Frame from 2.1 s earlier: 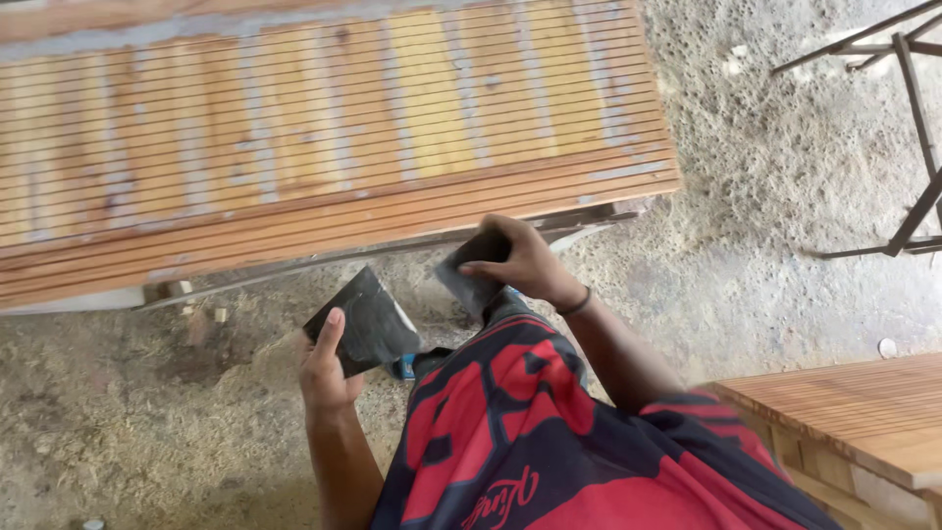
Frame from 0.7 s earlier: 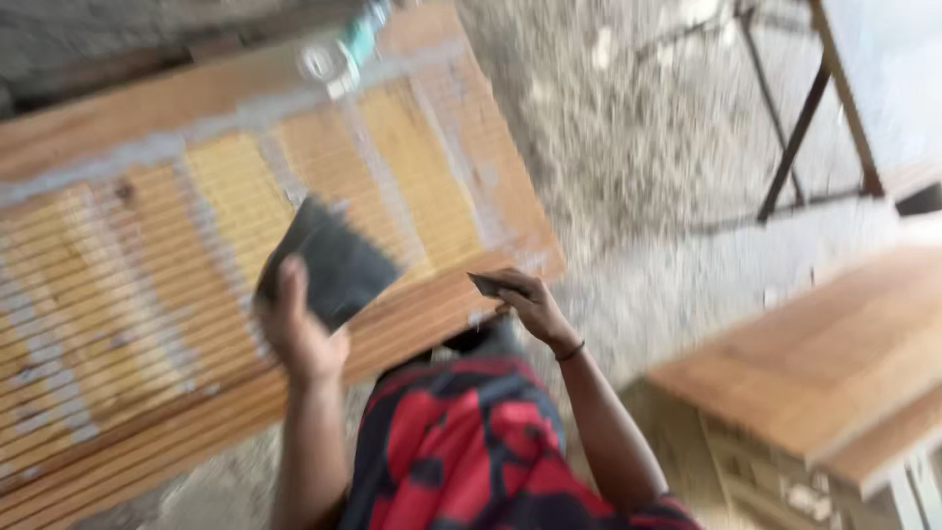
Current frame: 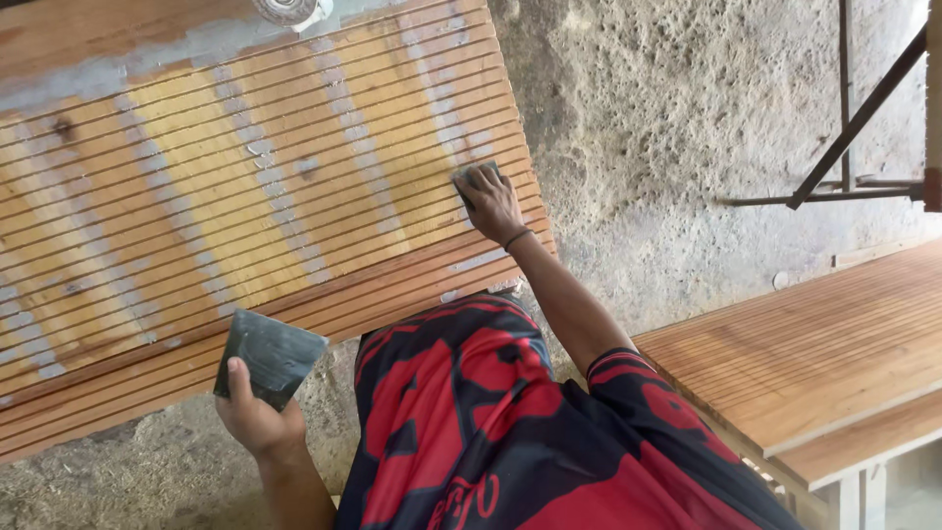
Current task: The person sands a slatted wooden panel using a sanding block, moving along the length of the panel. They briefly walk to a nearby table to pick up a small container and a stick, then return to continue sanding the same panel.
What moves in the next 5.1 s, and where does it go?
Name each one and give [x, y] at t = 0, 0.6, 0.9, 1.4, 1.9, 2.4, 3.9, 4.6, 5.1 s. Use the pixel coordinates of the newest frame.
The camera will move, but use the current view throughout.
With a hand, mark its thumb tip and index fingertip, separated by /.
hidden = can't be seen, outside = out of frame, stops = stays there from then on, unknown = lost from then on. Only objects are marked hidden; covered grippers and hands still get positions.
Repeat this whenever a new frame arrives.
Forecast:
large dark metal scraper: [272, 358] [297, 332] [295, 317] [308, 272] [385, 214] [482, 294] [730, 7] [532, 282] [508, 323]
small dark metal scraper: [474, 181] [471, 177] [460, 156] [464, 161] [468, 173] [540, 313] [805, 55] outside [370, 108]
left hand: [230, 362]/[241, 343] [258, 337]/[267, 315] [258, 319]/[268, 300] [272, 267]/[285, 253] [350, 208]/[374, 196] [461, 281]/[486, 264] outside [551, 299]/[526, 284] [507, 315]/[507, 322]
right hand: [468, 199]/[456, 180] [473, 184]/[462, 186] [466, 170]/[452, 159] [466, 168]/[454, 160] [489, 193]/[467, 166] [553, 332]/[540, 309] [812, 77]/[787, 53] outside [373, 109]/[366, 119]

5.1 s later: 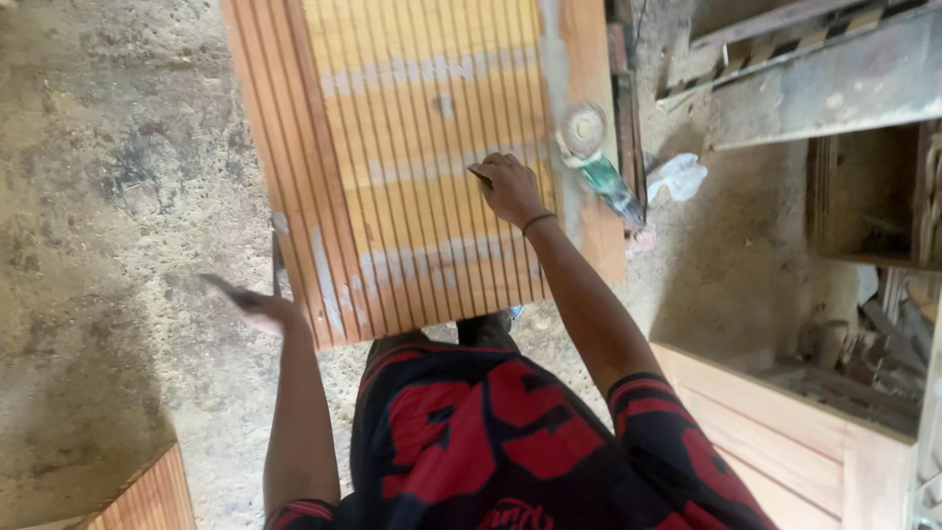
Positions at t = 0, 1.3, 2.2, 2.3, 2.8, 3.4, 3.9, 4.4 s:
large dark metal scraper: [228, 290] [258, 283] [255, 288] [258, 286] [254, 281] [259, 288] [256, 269] [685, 274]
small dark metal scraper: [481, 175] [455, 180] [480, 188] [483, 182] [494, 161] [510, 196] [509, 229] [805, 298]
left hand: [241, 289]/[230, 289] [262, 279]/[247, 272] [262, 282]/[246, 275] [262, 281]/[247, 275] [255, 277]/[238, 269] [253, 269]/[238, 272] [266, 270]/[256, 269] [668, 259]/[674, 242]
right hand: [481, 178]/[472, 170] [451, 188]/[443, 181] [483, 184]/[472, 177] [482, 182]/[471, 176] [492, 180]/[484, 164] [508, 194]/[499, 182] [510, 215]/[513, 210] [794, 296]/[799, 274]

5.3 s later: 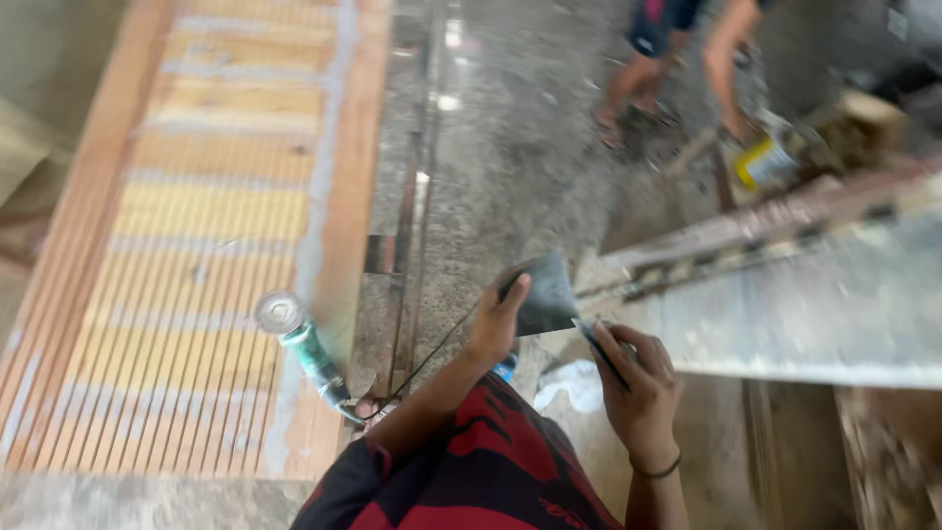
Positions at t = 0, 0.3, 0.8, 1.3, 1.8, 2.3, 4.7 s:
large dark metal scraper: [542, 294] [572, 281] [585, 240] [472, 227] [481, 251] [513, 319] hidden
small dark metal scraper: [601, 353] [609, 253] [640, 188] [558, 263] [546, 308] [535, 247] [384, 166]
left hand: [522, 282]/[526, 278] [548, 251]/[544, 239] [567, 243]/[558, 234] [437, 206]/[473, 200] [456, 208]/[477, 204] [485, 273]/[500, 273] unknown
right hand: [598, 351]/[599, 327] [601, 261]/[585, 237] [635, 194]/[622, 178] [584, 294]/[555, 281] [560, 318]/[524, 307] [530, 247]/[505, 241] [394, 180]/[366, 155]

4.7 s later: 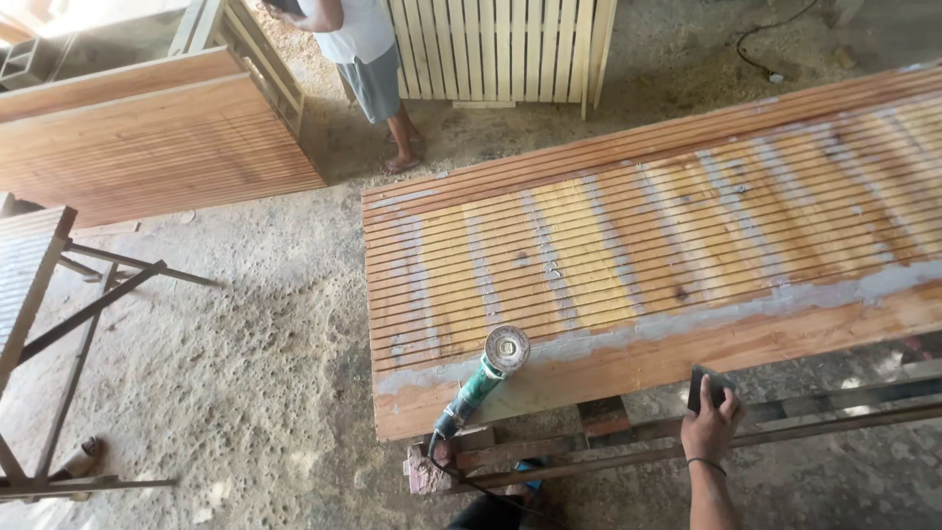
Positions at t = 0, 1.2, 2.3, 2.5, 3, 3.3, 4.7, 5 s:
small dark metal scraper: [705, 390] [653, 437] outside outside outside hidden hidden hidden
right hand: [693, 405]/[707, 366] [650, 429]/[664, 416] outside outside outside outside unknown

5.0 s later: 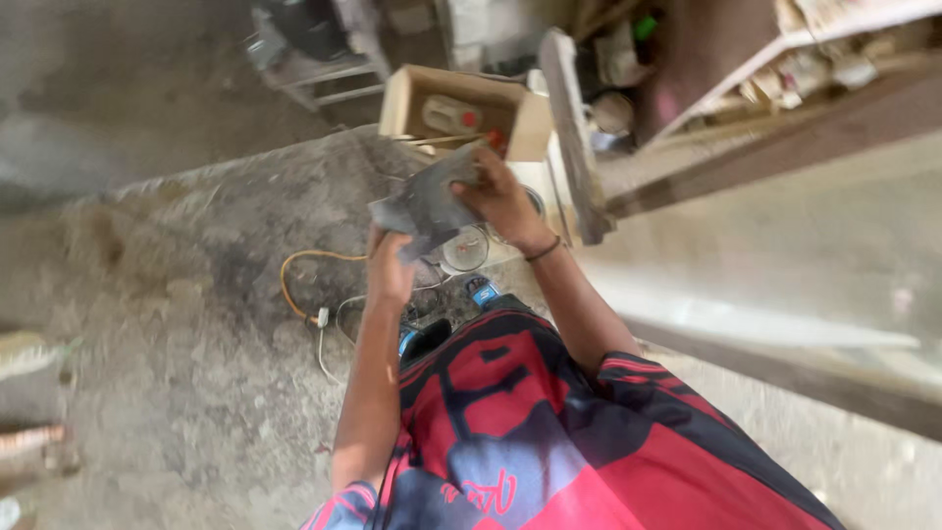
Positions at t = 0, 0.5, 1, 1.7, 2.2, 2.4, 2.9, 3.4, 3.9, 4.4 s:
large dark metal scraper: [442, 191] [422, 230] [368, 282] [371, 287] [378, 298] [386, 300] [397, 292] [400, 277] [423, 245] [412, 240]
flat wooden stirring stick: hidden [528, 225] [531, 219] [536, 243] [543, 242] [540, 247] [540, 248] [543, 243] [520, 243] [473, 249]
left hand: [409, 239]/[402, 212] [393, 242]/[394, 247] [359, 293]/[347, 276] [349, 287]/[352, 279] [359, 298]/[357, 292] [368, 296]/[365, 291] [377, 290]/[377, 285] [380, 277]/[376, 272] [404, 245]/[406, 242] [392, 240]/[399, 236]
right hand: [457, 190]/[461, 159] [525, 219]/[544, 221] [543, 226]/[542, 230] [554, 269]/[562, 268] [554, 260]/[550, 271] [549, 260]/[541, 280] [547, 257]/[539, 290] [550, 260]/[540, 282] [560, 269]/[568, 277] [516, 268]/[530, 258]

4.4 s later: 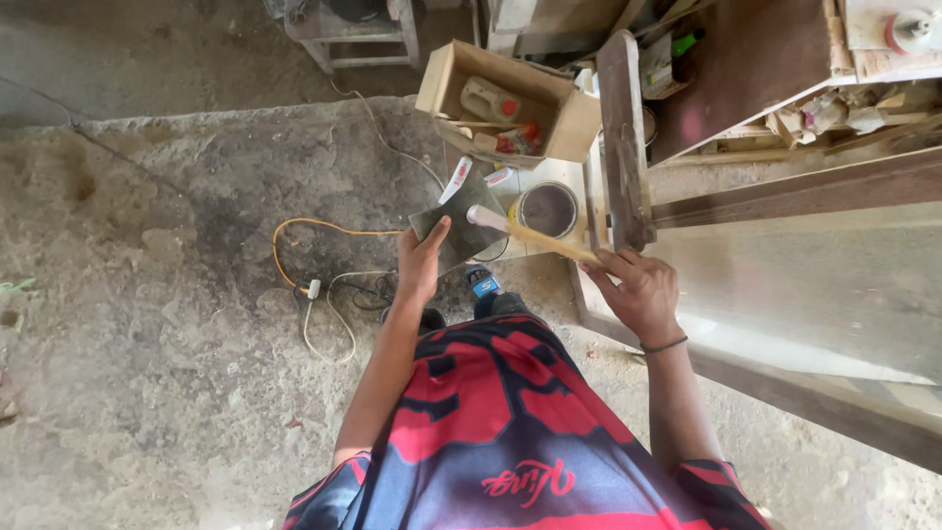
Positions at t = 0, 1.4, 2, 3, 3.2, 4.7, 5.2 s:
large dark metal scraper: [462, 224] [437, 238] [443, 217] [462, 280] [444, 289] [383, 319] [392, 317]
flat wooden stirring stick: [545, 241] [562, 224] [533, 229] [586, 213] stops
left hand: [444, 221]/[448, 218] [415, 234]/[418, 229] [422, 219]/[421, 212] [444, 270]/[429, 241] [420, 288]/[418, 273] [362, 307]/[371, 301] [370, 304]/[381, 301]
right hand: [584, 267]/[598, 258] [603, 239]/[569, 225] [582, 265]/[573, 254] [460, 277]/[451, 245] [458, 296]/[449, 271] [483, 266]/[484, 248] [483, 261]/[482, 253]

